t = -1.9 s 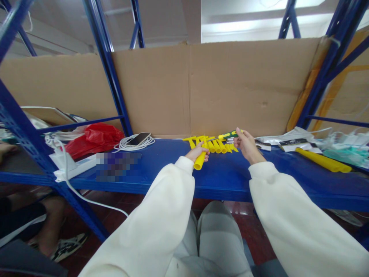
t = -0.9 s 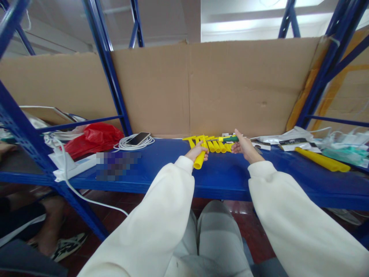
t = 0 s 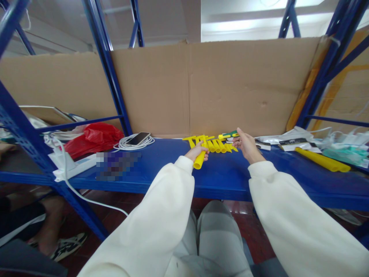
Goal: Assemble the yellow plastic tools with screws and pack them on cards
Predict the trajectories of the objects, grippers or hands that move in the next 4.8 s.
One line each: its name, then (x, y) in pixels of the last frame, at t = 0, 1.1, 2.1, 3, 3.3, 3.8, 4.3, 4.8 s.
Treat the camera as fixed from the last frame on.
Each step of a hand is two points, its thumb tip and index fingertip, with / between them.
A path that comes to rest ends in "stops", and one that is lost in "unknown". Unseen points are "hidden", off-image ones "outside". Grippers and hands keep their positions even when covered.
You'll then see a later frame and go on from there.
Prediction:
green and yellow screwdriver: (227, 135) (229, 138) hidden (216, 153) stops
black and white packaging card: (262, 145) (262, 145) (262, 145) (262, 145) (262, 145) (262, 145) (255, 143) (259, 145)
left hand: (209, 150)/(204, 140) (208, 149)/(203, 138) (204, 142)/(196, 132) (209, 149)/(203, 139) (211, 147)/(206, 141) (201, 141)/(201, 139) (197, 143)/(201, 140) (197, 144)/(201, 140)

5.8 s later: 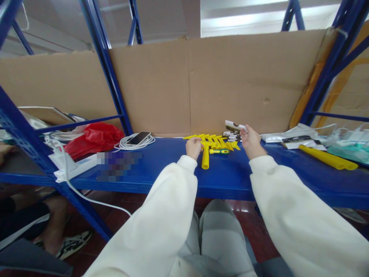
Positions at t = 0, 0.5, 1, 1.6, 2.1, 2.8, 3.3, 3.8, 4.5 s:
yellow plastic scraper: (206, 155) (206, 155) (206, 155) (206, 155) (204, 147) (188, 141) (219, 156) (224, 158) (228, 157)
black and white packaging card: (236, 127) (219, 131) (213, 142) (216, 135) (218, 133) (213, 140) stops
left hand: (199, 143)/(202, 140) (197, 143)/(201, 141) (199, 144)/(203, 145) (199, 145)/(200, 143) (202, 141)/(203, 140) (191, 135)/(188, 137) (210, 136)/(208, 140) (198, 129)/(208, 136) (209, 140)/(208, 138)
right hand: (244, 124)/(250, 126) (226, 138)/(231, 134) (221, 150)/(221, 144) (221, 138)/(226, 136) (224, 134)/(228, 134) (218, 141)/(223, 139) (215, 142)/(220, 142) (217, 141)/(220, 140) (219, 139)/(220, 136)

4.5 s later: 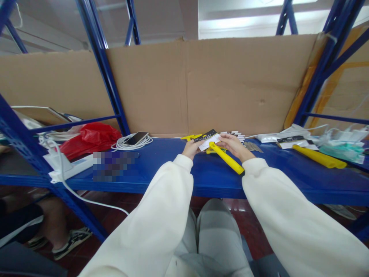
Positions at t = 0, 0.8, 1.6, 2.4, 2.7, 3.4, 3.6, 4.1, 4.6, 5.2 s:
yellow plastic scraper: (224, 156) (216, 153) (224, 157) (302, 157) (322, 156) (308, 155) stops
black and white packaging card: (208, 140) (202, 141) (207, 142) (290, 140) stops
yellow plastic scraper: (188, 138) (188, 138) (188, 138) (188, 138) (188, 138) (188, 138) (188, 138) (186, 144) (184, 128) (187, 128)
left hand: (206, 140)/(205, 138) (194, 142)/(194, 136) (200, 138)/(198, 135) (202, 138)/(201, 138) (202, 143)/(202, 140) (196, 151)/(195, 146) (196, 150)/(196, 145) (191, 148)/(182, 143) (188, 134)/(185, 128) (190, 135)/(187, 128)
right hand: (216, 139)/(217, 136) (210, 148)/(212, 140) (210, 153)/(207, 147) (291, 148)/(284, 148) (292, 148)/(287, 150) (241, 131)/(236, 130) (234, 141)/(229, 141) (235, 144)/(230, 144) stops

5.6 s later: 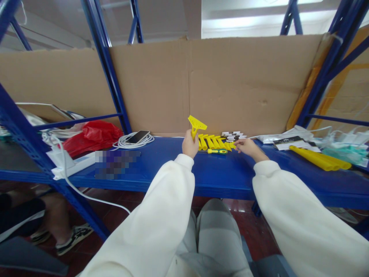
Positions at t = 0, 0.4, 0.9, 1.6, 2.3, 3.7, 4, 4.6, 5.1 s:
yellow plastic scraper: (194, 131) (202, 143) (201, 145) (201, 145) (202, 146) (203, 145) (203, 146) (204, 147) (203, 151)
left hand: (195, 134)/(195, 130) (205, 141)/(202, 141) (204, 145)/(201, 146) (205, 147)/(202, 147) (206, 147)/(202, 148) (206, 147)/(203, 144) (208, 147)/(204, 144) (208, 148)/(205, 145) (208, 152)/(212, 145)

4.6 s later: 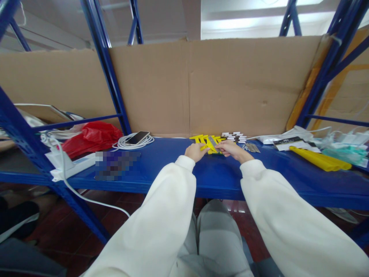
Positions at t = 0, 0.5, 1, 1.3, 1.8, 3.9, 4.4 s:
yellow plastic scraper: (204, 148) (203, 152) (198, 152) stops
yellow plastic clamp plate: hidden hidden hidden hidden hidden (238, 138) (227, 141)
left hand: (208, 148)/(205, 145) (208, 152)/(212, 146) (209, 152)/(216, 147) (208, 151)/(216, 146) (207, 150)/(214, 146) (207, 151)/(211, 147) (206, 151)/(211, 147)
right hand: (212, 147)/(220, 147) (212, 151)/(220, 150) (213, 142)/(217, 144) (213, 141)/(218, 143) (214, 140)/(217, 144) (242, 136)/(242, 131) (223, 135)/(226, 131)

